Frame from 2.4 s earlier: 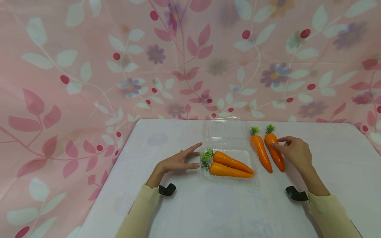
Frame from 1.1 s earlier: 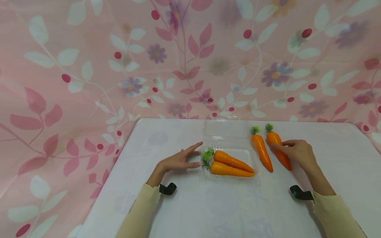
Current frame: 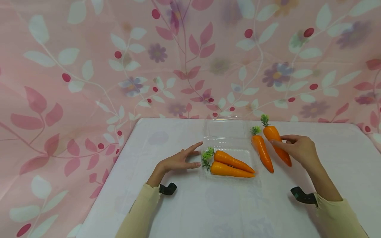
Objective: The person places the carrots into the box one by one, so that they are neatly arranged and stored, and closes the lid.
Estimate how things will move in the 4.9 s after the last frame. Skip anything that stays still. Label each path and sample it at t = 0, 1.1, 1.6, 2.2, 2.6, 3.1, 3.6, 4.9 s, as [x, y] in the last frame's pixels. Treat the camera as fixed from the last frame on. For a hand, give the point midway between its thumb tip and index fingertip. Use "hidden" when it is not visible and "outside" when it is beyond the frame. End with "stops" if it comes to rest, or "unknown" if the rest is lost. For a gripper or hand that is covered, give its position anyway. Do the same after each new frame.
orange toy carrot: [277, 143] [266, 142] [259, 141] [252, 141] [248, 141] [244, 142] [238, 144] [233, 152]
right hand: [277, 142] [265, 142] [258, 141] [252, 141] [247, 141] [242, 142] [235, 146] [229, 155]

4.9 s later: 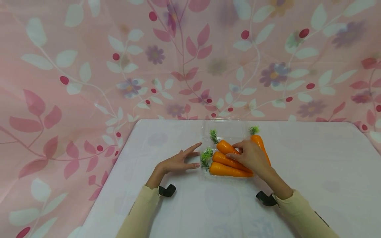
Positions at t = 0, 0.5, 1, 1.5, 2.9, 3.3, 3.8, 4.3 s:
right hand: [228, 155] [228, 154] [229, 155] [229, 155] [238, 148] [248, 144] [257, 145] [263, 146]

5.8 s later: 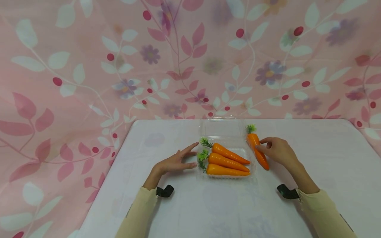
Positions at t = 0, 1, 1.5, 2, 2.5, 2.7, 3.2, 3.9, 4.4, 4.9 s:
orange toy carrot: [258, 149] [263, 147] [267, 144] [269, 140] [267, 138] [266, 136] [263, 135] [256, 136] [247, 139] [239, 144]
right hand: [258, 147] [263, 150] [267, 146] [269, 142] [267, 139] [267, 137] [263, 136] [256, 138] [247, 142] [239, 148]

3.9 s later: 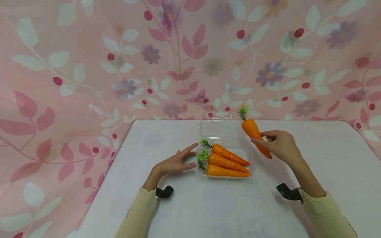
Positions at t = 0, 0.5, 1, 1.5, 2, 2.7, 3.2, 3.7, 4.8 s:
orange toy carrot: [256, 137] [247, 140] [239, 145] [235, 150] [230, 155] [227, 160] [226, 163] stops
right hand: [256, 139] [247, 143] [239, 149] [235, 155] [231, 161] [228, 166] [227, 167] [228, 167] [238, 146]

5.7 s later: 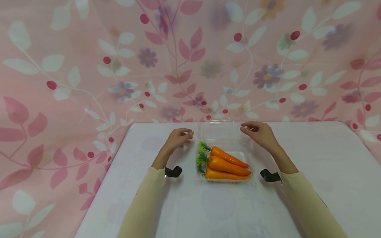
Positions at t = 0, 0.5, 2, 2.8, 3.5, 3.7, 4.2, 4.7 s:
clear plastic box lid: [220, 131] [220, 130] [221, 126] [223, 122] [225, 131] [225, 138] [225, 147] [225, 155]
left hand: [192, 133] [193, 126] [197, 124] [196, 124] [194, 138] [193, 142] [192, 152] [193, 160]
right hand: [241, 128] [245, 128] [246, 128] [250, 127] [254, 140] [255, 145] [256, 152] [254, 158]

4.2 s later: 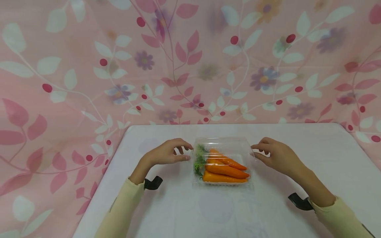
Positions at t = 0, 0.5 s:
clear plastic box lid: [222, 149] [222, 157]

